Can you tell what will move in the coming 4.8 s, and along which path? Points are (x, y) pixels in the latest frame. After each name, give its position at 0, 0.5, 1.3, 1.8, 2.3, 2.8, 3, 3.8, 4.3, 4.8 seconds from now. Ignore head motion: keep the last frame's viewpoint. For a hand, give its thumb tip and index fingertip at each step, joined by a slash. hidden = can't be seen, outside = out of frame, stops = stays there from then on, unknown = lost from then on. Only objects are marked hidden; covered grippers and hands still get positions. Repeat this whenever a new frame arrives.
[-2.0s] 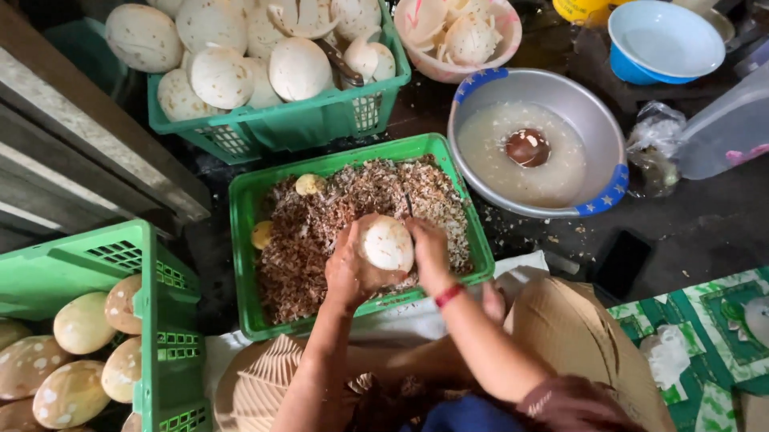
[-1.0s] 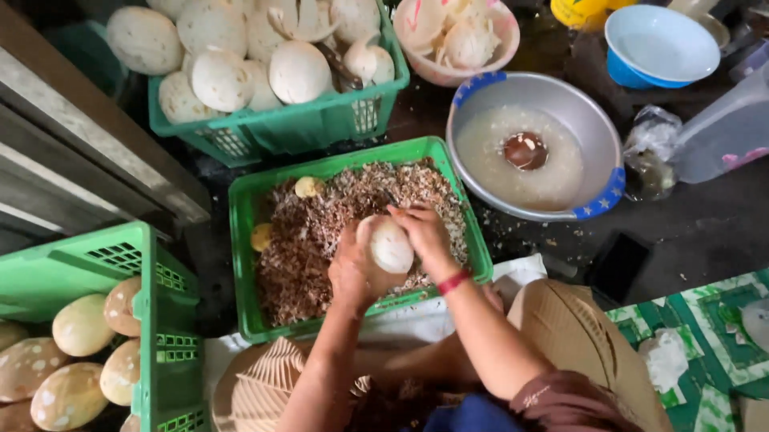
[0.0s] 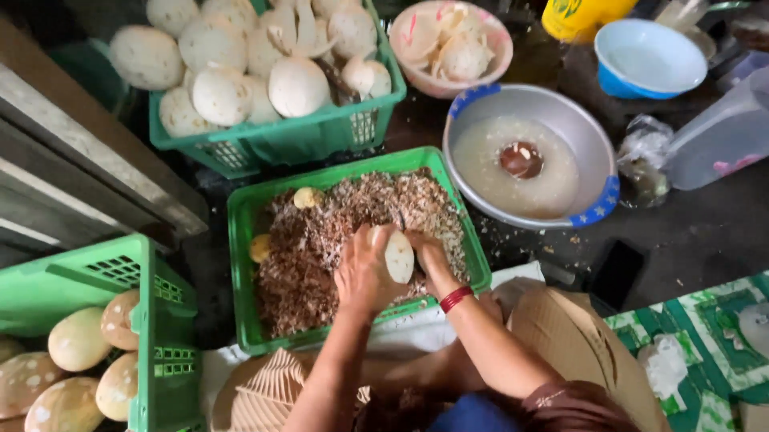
white peeled coconut: (395, 257) (381, 256) (379, 253) (386, 252) (390, 258) (389, 252) (382, 253) (379, 251) (392, 256) (390, 251)
small peeling knife: (405, 227) (369, 244) (375, 223) (396, 219) (398, 216) (409, 222) (413, 224) (364, 242) (402, 210) (395, 215)
left hand: (406, 291)/(393, 228) (397, 271)/(380, 233) (398, 286)/(371, 229) (408, 285)/(384, 215) (402, 292)/(390, 229) (404, 291)/(379, 224) (401, 280)/(356, 227) (388, 252)/(373, 219) (405, 295)/(392, 228) (399, 284)/(384, 223)
right hand: (408, 236)/(401, 243) (380, 254)/(378, 239) (389, 241)/(387, 246) (397, 235)/(393, 236) (392, 224)/(403, 228) (399, 231)/(399, 233) (412, 234)/(406, 234) (373, 249)/(373, 240) (400, 222)/(397, 221) (399, 223)/(392, 235)

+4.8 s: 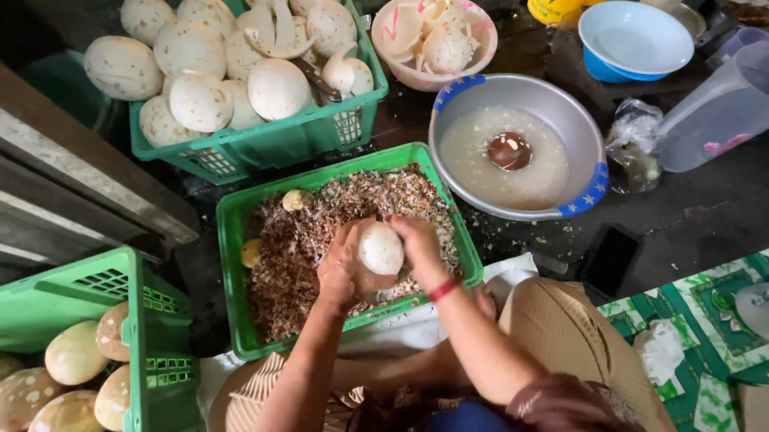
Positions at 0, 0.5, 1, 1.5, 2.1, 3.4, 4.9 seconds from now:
small peeling knife: (382, 212) (396, 210) (376, 212) (405, 223) (397, 216) (385, 221) (405, 209)
left hand: (391, 281)/(372, 221) (393, 269)/(346, 218) (391, 267)/(366, 223) (388, 289)/(367, 233) (351, 245)/(354, 217) (394, 264)/(361, 222) (387, 257)/(346, 225)
right hand: (387, 220)/(380, 233) (396, 220)/(390, 225) (374, 230)/(375, 240) (406, 224)/(401, 234) (400, 225)/(398, 228) (395, 239)/(389, 234) (405, 222)/(400, 225)

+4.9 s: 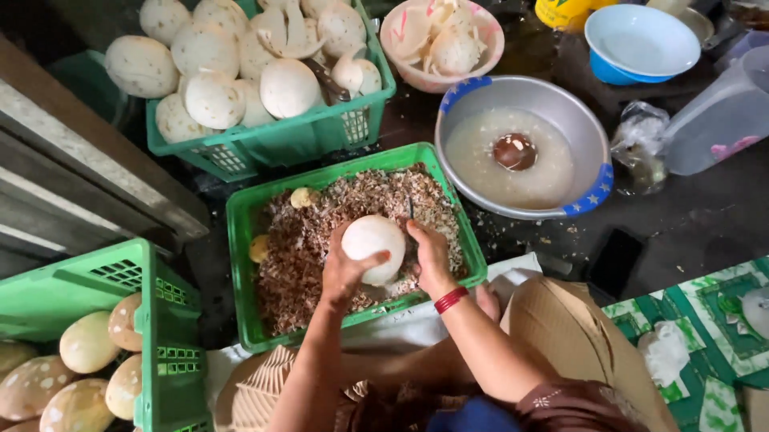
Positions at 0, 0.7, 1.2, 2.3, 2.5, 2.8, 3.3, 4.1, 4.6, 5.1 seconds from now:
small peeling knife: (410, 210) (362, 220) (390, 215) (402, 207) (398, 212) (404, 212) (352, 235) (356, 239) (398, 221) (370, 223)
left hand: (391, 255)/(351, 224) (399, 274)/(371, 218) (399, 279)/(374, 209) (404, 278)/(374, 217) (399, 254)/(354, 222) (393, 266)/(339, 218) (400, 264)/(371, 214) (368, 271)/(363, 247) (407, 284)/(374, 218) (399, 274)/(367, 220)
right hand: (409, 222)/(404, 226) (373, 236)/(377, 236) (394, 230)/(391, 229) (398, 219)/(401, 229) (395, 223)/(392, 231) (402, 221)/(395, 225) (362, 244)/(365, 237) (367, 247)/(365, 233) (398, 235)/(396, 235) (384, 237)/(383, 240)

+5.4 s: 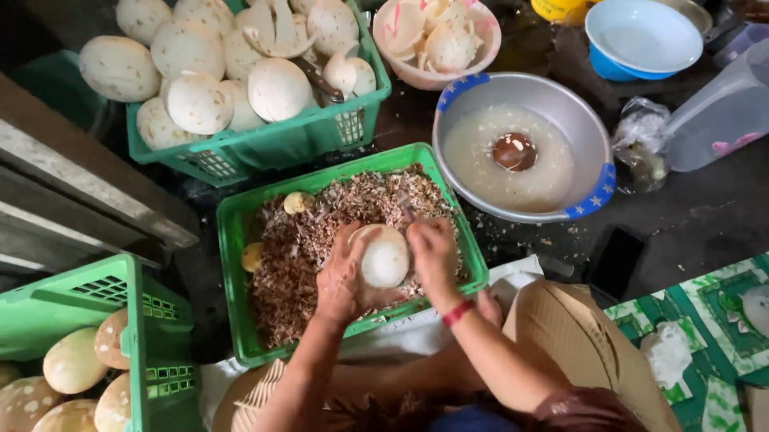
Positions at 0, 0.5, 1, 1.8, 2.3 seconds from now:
small peeling knife: (408, 218) (360, 241) (384, 221) (406, 225) hidden
left hand: (400, 300)/(378, 231) (398, 284)/(373, 233) (404, 289)/(379, 225) (411, 295)/(359, 216) (401, 272)/(353, 224)
right hand: (410, 231)/(408, 231) (375, 252)/(377, 255) (384, 235)/(386, 244) (407, 240)/(401, 236) (392, 251)/(393, 242)

